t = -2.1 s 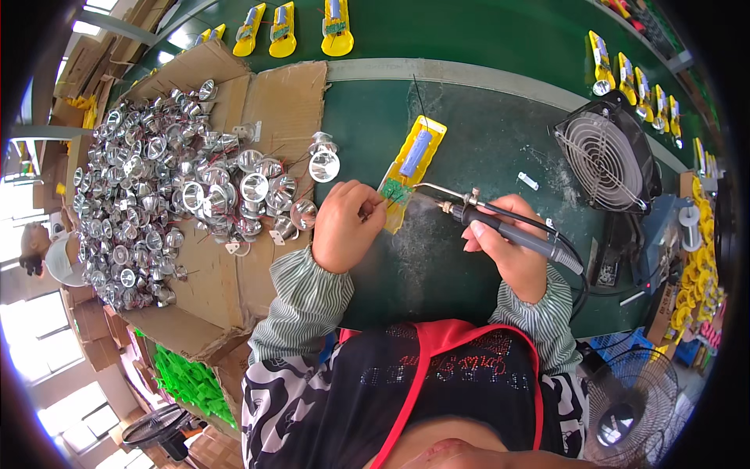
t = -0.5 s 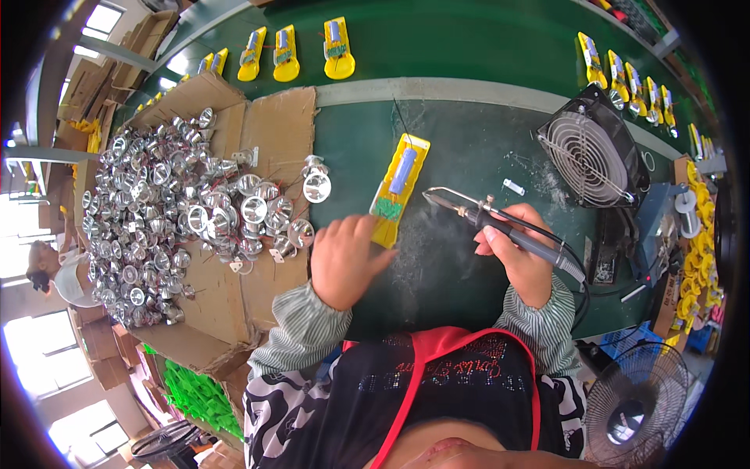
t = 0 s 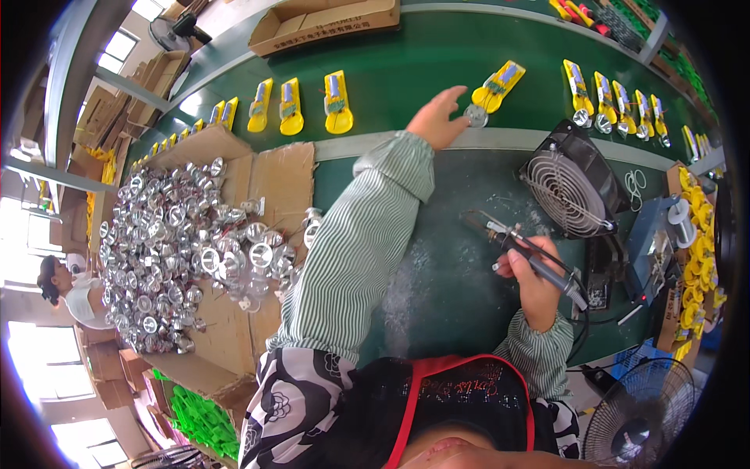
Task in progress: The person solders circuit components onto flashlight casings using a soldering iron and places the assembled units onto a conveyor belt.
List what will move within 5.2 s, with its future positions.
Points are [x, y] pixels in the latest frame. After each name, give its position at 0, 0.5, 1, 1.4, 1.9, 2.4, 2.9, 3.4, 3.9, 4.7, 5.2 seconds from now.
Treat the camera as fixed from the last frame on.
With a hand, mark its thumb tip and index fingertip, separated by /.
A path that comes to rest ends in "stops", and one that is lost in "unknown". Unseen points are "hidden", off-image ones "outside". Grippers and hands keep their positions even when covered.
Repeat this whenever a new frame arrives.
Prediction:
grey soldering iron: [527, 257] [520, 258] [511, 272] [491, 290] [465, 302] [453, 296] [454, 295] [459, 299] [456, 299] [515, 277] [521, 275]
yellow flashlight casing: [337, 102] [346, 95] [392, 248] [390, 255] [390, 255] [390, 255] [390, 255] [390, 255] [390, 255] [421, 210] [521, 100]
silver reflector with wires: [303, 275] [303, 275] [303, 275] [289, 288] [352, 316] hidden hidden hidden hidden hidden [490, 115]
left hand: [466, 123]/[460, 95] [359, 119]/[345, 89] [385, 304]/[394, 273] [325, 280]/[325, 275] [361, 287]/[357, 281] [364, 282]/[359, 279] [365, 283]/[360, 280] [366, 289]/[361, 286] [371, 294]/[365, 290] [412, 264]/[401, 233] [372, 87]/[369, 74]
right hand: [514, 252]/[517, 245] [500, 256]/[504, 248] [500, 272]/[505, 260] [475, 293]/[479, 281] [450, 304]/[451, 292] [432, 300]/[434, 288] [432, 299]/[435, 288] [440, 303]/[442, 292] [435, 305]/[438, 294] [494, 276]/[497, 267] [502, 268]/[506, 260]

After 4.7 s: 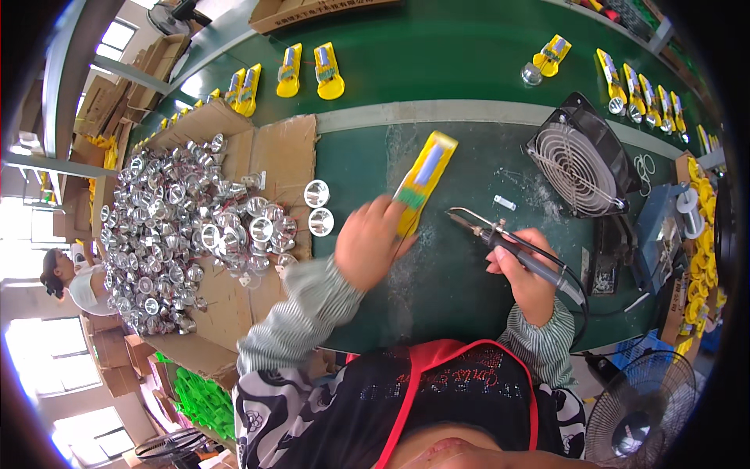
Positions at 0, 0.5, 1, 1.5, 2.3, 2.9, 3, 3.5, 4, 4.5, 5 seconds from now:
grey soldering iron: [520, 254] [526, 252] [524, 245] [515, 261] [468, 278] [451, 272] [451, 272] [466, 275] [461, 278] [457, 278] [475, 274]
yellow flashlight casing: [422, 182] [525, 75] stops
yellow flashlight casing: [328, 70] [328, 70] [368, 119] [391, 232] stops
silver reflector with wires: [320, 222] [320, 222] [320, 222] [320, 222] [363, 291] hidden hidden hidden hidden hidden hidden
left hand: [414, 239]/[402, 207] [371, 61]/[368, 49] [377, 172]/[376, 135] [326, 273]/[319, 262] [366, 259]/[360, 255] [367, 261]/[361, 259] [367, 261]/[361, 259] [369, 260]/[361, 260] [371, 268]/[367, 266] [372, 271]/[367, 271] unknown
right hand: [498, 252]/[502, 243] [506, 244]/[510, 237] [511, 246]/[515, 236] [503, 259]/[507, 249] [450, 281]/[453, 270] [431, 276]/[434, 264] [431, 276]/[434, 265] [449, 279]/[451, 268] [442, 281]/[444, 270] [436, 283]/[441, 272] [455, 277]/[458, 266]

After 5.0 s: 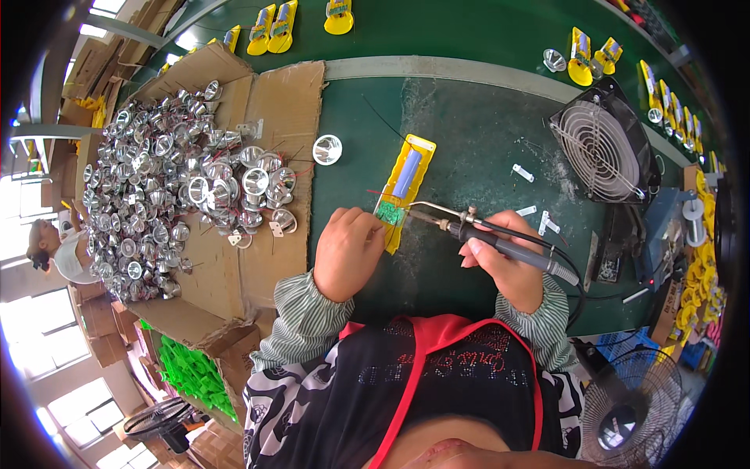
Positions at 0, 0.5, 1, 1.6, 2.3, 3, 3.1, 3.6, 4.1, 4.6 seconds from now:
grey soldering iron: [495, 243] [527, 230] [542, 224] [544, 224] [535, 236] [499, 253] [498, 254] [481, 245] [481, 244] [495, 247]
yellow flashlight casing: [403, 191] [416, 175] [578, 53] stops
yellow flashlight casing: [339, 13] [339, 13] [339, 13] [387, 54] [412, 194] stops
silver reflector with wires: [327, 149] [327, 149] hidden hidden [318, 203] hidden hidden hidden hidden hidden
right hand: [474, 244]/[477, 232] [505, 228]/[511, 218] [526, 216]/[529, 212] [529, 217]/[532, 208] [521, 234]/[526, 223] [480, 254]/[484, 241] [480, 254]/[483, 241] [461, 246]/[463, 234] [461, 245]/[463, 233] [475, 248]/[478, 236]

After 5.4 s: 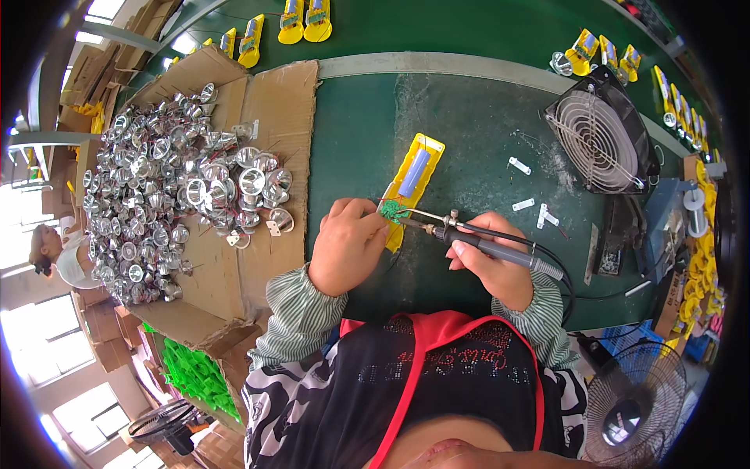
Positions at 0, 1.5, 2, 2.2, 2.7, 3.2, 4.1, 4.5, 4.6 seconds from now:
grey soldering iron: [479, 244] [546, 212] [541, 221] [534, 225] [518, 241] [486, 243] [475, 233] [483, 239] [484, 238]
yellow flashlight casing: [318, 16] [327, 7] [366, 73] [383, 160] [388, 183] stops
silver reflector with wires: hidden hidden hidden [288, 184] [288, 168] hidden hidden hidden [555, 66]
left hand: [383, 232]/[382, 228] [352, 10]/[347, 12] [371, 118]/[360, 124] [391, 217]/[379, 221] [285, 200]/[292, 180] [355, 225]/[353, 215] [371, 222]/[365, 222] [366, 225]/[359, 214] [357, 230]/[349, 215]
right hand: [461, 245]/[463, 235] [534, 208]/[538, 200] [521, 218]/[525, 208] [519, 222]/[523, 213] [502, 240]/[506, 227] [467, 244]/[470, 233] [453, 235]/[456, 223] [460, 240]/[463, 228] [459, 240]/[462, 227]

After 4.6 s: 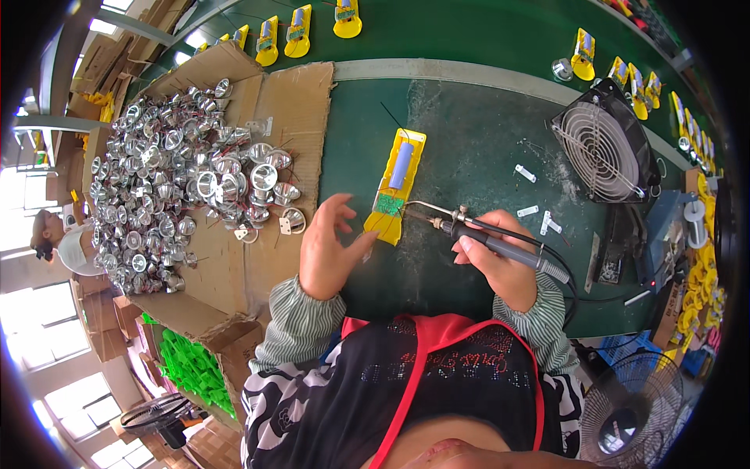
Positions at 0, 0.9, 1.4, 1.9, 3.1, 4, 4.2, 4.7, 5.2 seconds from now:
grey soldering iron: [489, 242] [470, 235] [494, 234] [550, 230] [538, 233] [504, 250] [492, 246] [474, 234] [472, 233]
yellow flashlight casing: [397, 185] [397, 185] [397, 185] [495, 100] [580, 59] stops
yellow flashlight casing: [347, 15] [347, 15] [347, 15] [347, 15] [396, 181] stops
silver reflector with wires: [292, 220] [292, 220] [292, 220] [292, 220] [292, 220] [344, 246] [354, 231] hidden hidden
left hand: [365, 230]/[358, 215] [377, 219]/[370, 218] [380, 222]/[369, 217] [473, 143]/[465, 110] [391, 239]/[396, 206] [331, 238]/[335, 225] [352, 214]/[355, 205] [375, 224]/[371, 226] [375, 227]/[370, 229]
right hand: [465, 243]/[468, 231] [447, 232]/[449, 223] [473, 235]/[475, 224] [532, 226]/[537, 218] [523, 231]/[527, 220] [482, 250]/[488, 238] [468, 245]/[473, 232] [454, 238]/[455, 225] [452, 235]/[455, 224]

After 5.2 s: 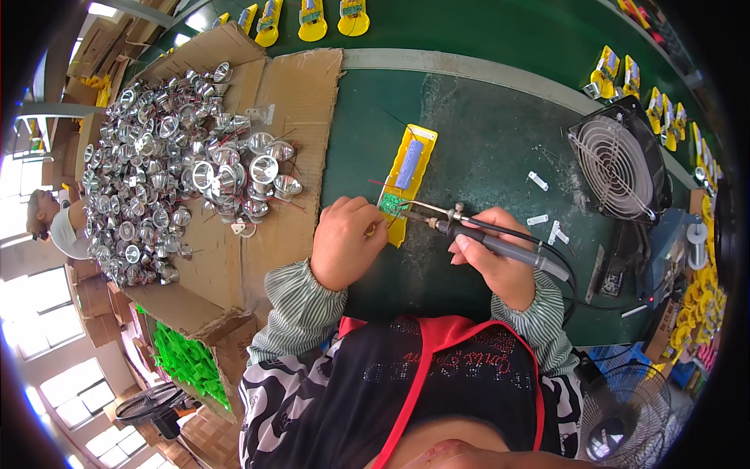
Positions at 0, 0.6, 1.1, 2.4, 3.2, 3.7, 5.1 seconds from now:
grey soldering iron: [483, 240] [489, 243] [481, 236] [493, 234] [541, 235] [564, 236] [536, 249]
yellow flashlight casing: [405, 183] [405, 183] [405, 183] [405, 183] [438, 150] [588, 48] [588, 48]
left hand: [381, 226]/[376, 228] [368, 229]/[372, 210] [376, 214]/[374, 210] unknown
right hand: [463, 241]/[465, 230] [467, 245]/[472, 231] [460, 237]/[464, 225] [471, 235]/[474, 223] [523, 234]/[529, 222] [553, 231]/[559, 222] [518, 244]/[524, 231]

